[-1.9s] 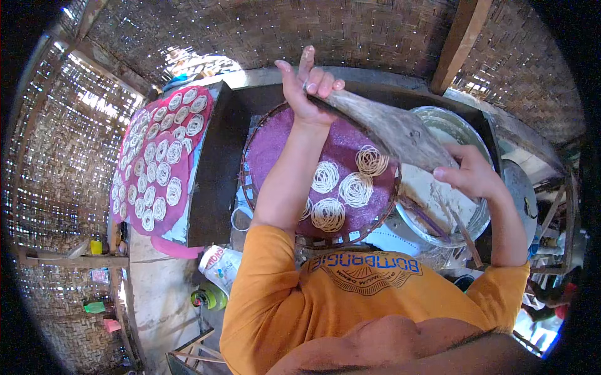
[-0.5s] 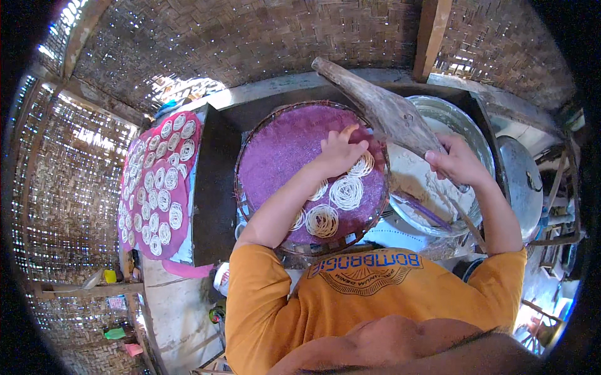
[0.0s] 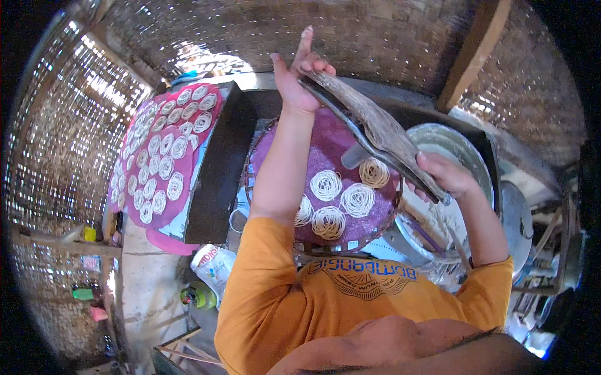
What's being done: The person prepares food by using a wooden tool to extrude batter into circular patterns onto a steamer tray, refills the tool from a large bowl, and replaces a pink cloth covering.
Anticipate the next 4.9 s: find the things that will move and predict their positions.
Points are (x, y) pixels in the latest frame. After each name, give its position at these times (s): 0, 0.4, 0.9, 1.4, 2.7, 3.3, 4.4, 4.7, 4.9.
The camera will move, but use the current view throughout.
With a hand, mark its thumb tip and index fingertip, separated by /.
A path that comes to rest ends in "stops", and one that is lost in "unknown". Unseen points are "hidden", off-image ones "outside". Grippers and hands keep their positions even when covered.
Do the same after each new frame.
wooden press plunger with white piston: (383, 129) (355, 130) (359, 129) (350, 128) (392, 118) (383, 93) (516, 219) (396, 208) (254, 193)
wooden press base with metal cylinder: (362, 145) (341, 143) hidden hidden (378, 134) (362, 93) (380, 213) (257, 230) (180, 241)
left hand: (261, 58)/(306, 33) (256, 84)/(288, 65) (236, 77)/(278, 57) (219, 76)/(264, 58) (349, 132)/(342, 132) (391, 116)/(375, 95) (404, 239)/(422, 198) (276, 239)/(280, 186) (177, 234)/(174, 208)
right hand: (419, 153)/(408, 176) (382, 146)/(392, 168) (398, 157)/(407, 162) (392, 157)/(400, 152) (419, 157)/(420, 153) (405, 158)/(404, 145) (538, 268)/(542, 262) (461, 239)/(473, 220) (458, 236)/(464, 227)

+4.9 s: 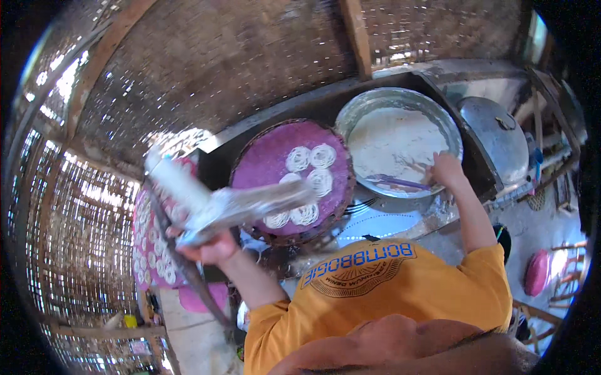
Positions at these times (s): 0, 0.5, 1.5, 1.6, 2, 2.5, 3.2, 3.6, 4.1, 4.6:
wooden press plunger with white piston: (221, 206) (169, 262) (198, 237) (216, 227) (353, 198) (372, 104) (354, 167) (355, 172) (368, 166) (364, 172)
wooden press base with metal cylinder: (183, 258) (165, 292) (164, 267) (172, 255) (331, 149) (368, 148) (361, 138) (353, 131) (349, 121) (370, 132)
wooden batter spatula: (424, 169) (450, 148) (426, 165) (420, 171) (424, 114) (424, 100) (426, 103) (421, 98) (421, 102) (411, 97)
left hand: (179, 253)/(172, 235) (163, 289)/(155, 270) (164, 267)/(156, 246) (171, 254)/(164, 231) (342, 153)/(329, 130) (378, 144)/(370, 128) (367, 136)/(358, 125) (355, 130)/(344, 124) (360, 128)/(356, 121) (365, 132)/(358, 126)
right hand: (433, 167)/(434, 156) (468, 159)/(468, 159) (437, 178)/(438, 176) (438, 179)/(439, 177) (450, 133)/(440, 134) (429, 113)/(418, 96) (434, 106)/(435, 98) (434, 102)/(438, 91) (433, 108)/(436, 95) (400, 116)/(407, 106)

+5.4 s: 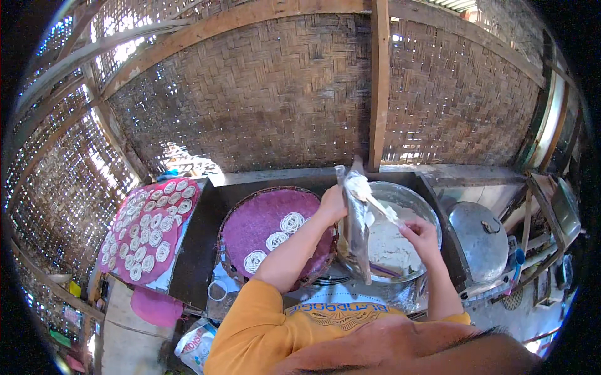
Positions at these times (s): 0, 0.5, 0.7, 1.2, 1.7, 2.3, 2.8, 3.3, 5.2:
wooden press plunger with white piston: (347, 230) (357, 236) (360, 244) (348, 241) (349, 236) (349, 226) (320, 236) (227, 271) (307, 227)
wooden press base with metal cylinder: (358, 199) (365, 202) (356, 197) (332, 189) (288, 198) (296, 237) (309, 258) (252, 303) (272, 249)
wooden batter spatula: (390, 214) (398, 216) (403, 214) (413, 235) (424, 259) stops
left hand: (356, 201)/(352, 193) (358, 202)/(354, 199) (364, 205)/(362, 203) (345, 210)/(350, 193) (314, 221)/(321, 171) (304, 254)/(302, 234) (313, 275)/(307, 259) (242, 288)/(233, 266) (255, 256)/(260, 210)
right hand: (400, 230)/(404, 227) (399, 226)/(407, 220) (405, 226)/(408, 222) (417, 238)/(423, 234) (394, 234)/(339, 247) (345, 260)/(368, 202) (332, 285)/(329, 244) (329, 204)/(337, 183) (333, 282)/(309, 267)

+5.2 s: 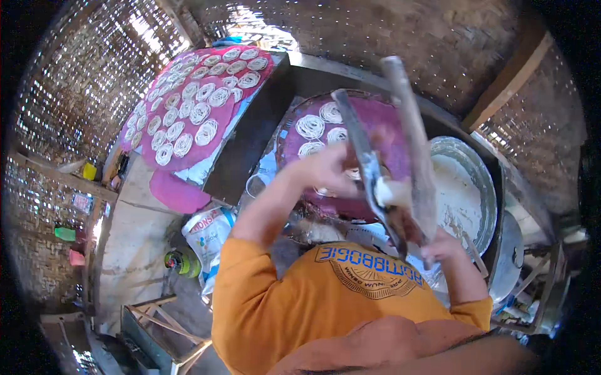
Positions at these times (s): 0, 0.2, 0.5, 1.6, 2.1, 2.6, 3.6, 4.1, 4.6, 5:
wooden press plunger with white piston: (419, 173) (463, 191) (474, 169) (415, 182) (406, 185) (422, 198) (479, 180) (470, 179) (403, 184) (411, 158)
wooden press base with metal cylinder: (374, 183) (393, 221) (417, 206) (381, 184) (375, 182) (391, 194) (452, 180) (443, 179) (370, 199) (388, 172)
left hand: (358, 188)/(379, 128) (385, 166)/(444, 29) (418, 117)/(443, 33) (317, 79)/(345, 84) (303, 81)/(330, 92) (391, 173)/(393, 181) (296, 183)/(269, 168) (285, 175)/(265, 146) (290, 82)/(361, 58) (320, 67)/(360, 57)
right hand: (424, 255)/(394, 214) (453, 246)/(415, 214) (468, 230)/(427, 211) (442, 257)/(428, 229) (426, 261)/(419, 227) (437, 267)/(423, 237) (465, 244)/(453, 215) (460, 241)/(449, 216) (432, 258)/(405, 230) (439, 201)/(415, 203)

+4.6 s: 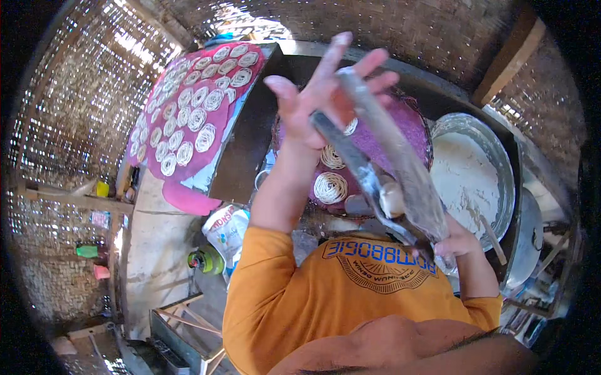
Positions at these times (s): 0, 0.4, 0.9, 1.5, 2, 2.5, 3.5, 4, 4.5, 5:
wooden press plunger with white piston: (408, 173) (414, 145) (402, 142) (386, 146) (407, 165) (409, 160) (384, 108) (380, 105) (384, 102) (394, 120)
wooden press base with metal cylinder: (374, 192) (391, 162) (379, 158) (358, 148) (377, 166) (372, 140) (368, 125) (362, 117) (362, 111) (372, 123)
left hand: (261, 85)/(342, 41) (303, 57)/(346, 39) (276, 70)/(316, 38) (240, 71)/(290, 26) (331, 82)/(382, 91) (379, 166)/(381, 163) (289, 51)/(319, 34) (267, 44)/(300, 22) (252, 42)/(289, 16) (356, 85)/(379, 95)
right hand: (441, 254)/(414, 222) (448, 190)/(424, 191) (444, 201)/(429, 183) (437, 218)/(430, 182) (444, 238)/(433, 205) (440, 224)/(433, 189) (416, 129)/(413, 154) (422, 132)/(425, 152) (423, 133)/(426, 146) (435, 154)/(433, 165)

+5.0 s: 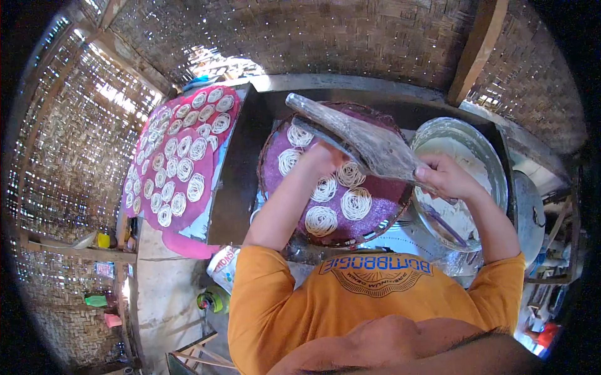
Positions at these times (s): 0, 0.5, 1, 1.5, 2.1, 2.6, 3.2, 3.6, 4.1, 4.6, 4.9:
wooden press plunger with white piston: (371, 145) (380, 133) (398, 140) (394, 153) (404, 158) (396, 153) (417, 163) (414, 157) (429, 143) (349, 147) (254, 231)
wooden press base with metal cylinder: (349, 153) (354, 135) (380, 154) (381, 169) (390, 171) (379, 164) (401, 170) (388, 150) (413, 147) (328, 156) (274, 238)
left hand: (330, 115)/(354, 120) (355, 146)/(364, 147) (306, 86)/(341, 75) (301, 94)/(336, 77) (288, 87)/(335, 70) (268, 79)/(323, 66) (331, 85)/(379, 84) (401, 159)/(407, 156) (388, 167)/(378, 155) (360, 162)/(347, 135) (266, 204)/(233, 184)
right hand: (415, 171)/(416, 181) (415, 161)/(416, 171) (434, 167)/(423, 182) (423, 172)/(425, 192) (444, 184)/(445, 197) (435, 181)/(438, 192) (451, 193)/(454, 203) (449, 190)/(453, 201) (455, 179)/(455, 190) (398, 174)/(389, 170) (407, 156)/(409, 160)

